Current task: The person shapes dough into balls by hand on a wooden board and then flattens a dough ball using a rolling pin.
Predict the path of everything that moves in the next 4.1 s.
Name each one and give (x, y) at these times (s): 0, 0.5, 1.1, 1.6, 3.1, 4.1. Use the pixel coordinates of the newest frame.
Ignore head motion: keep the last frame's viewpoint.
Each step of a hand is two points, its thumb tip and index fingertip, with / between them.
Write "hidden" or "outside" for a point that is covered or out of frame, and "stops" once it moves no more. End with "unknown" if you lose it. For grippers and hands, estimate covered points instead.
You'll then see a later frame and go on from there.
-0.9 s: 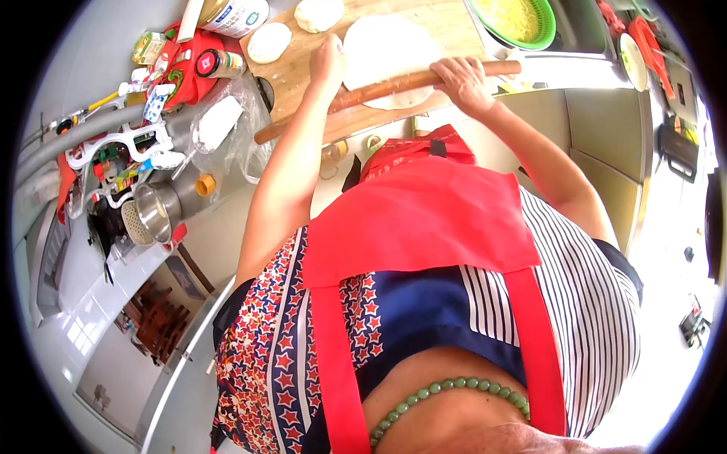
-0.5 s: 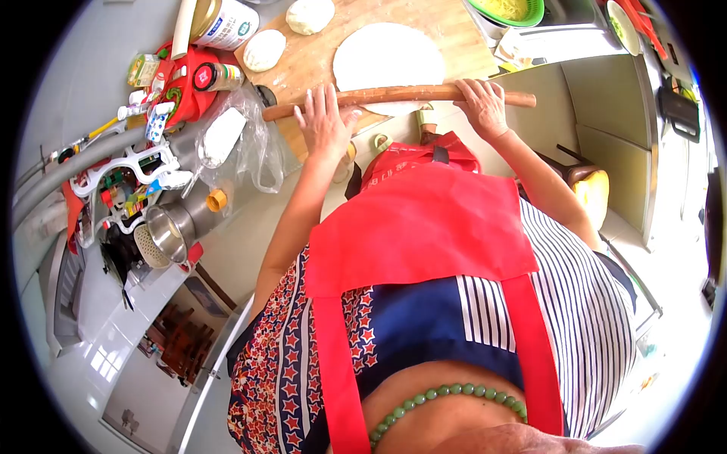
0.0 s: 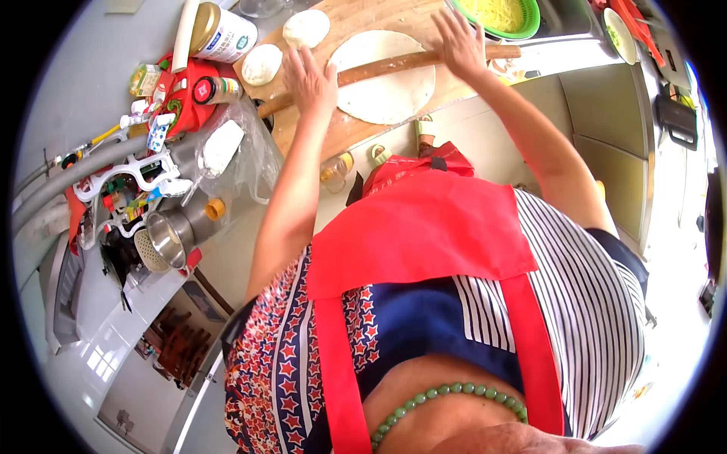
long wooden rolling pin: (389, 65) (376, 43) (407, 68) (416, 93) (483, 59) (483, 59)
flat round dough sheet: (382, 77) (382, 77) (382, 77) (382, 77) (384, 79) (334, 108)
left hand: (337, 63)/(304, 45) (328, 58)/(295, 46) (380, 112)/(352, 85) (368, 132)/(361, 103) (400, 90)/(385, 58) (321, 96)/(341, 86)
right hand: (429, 37)/(435, 14) (392, 9)/outside (451, 58)/(448, 37) (468, 83)/(464, 68) (438, 72)/(439, 58) (325, 166)/(317, 158)

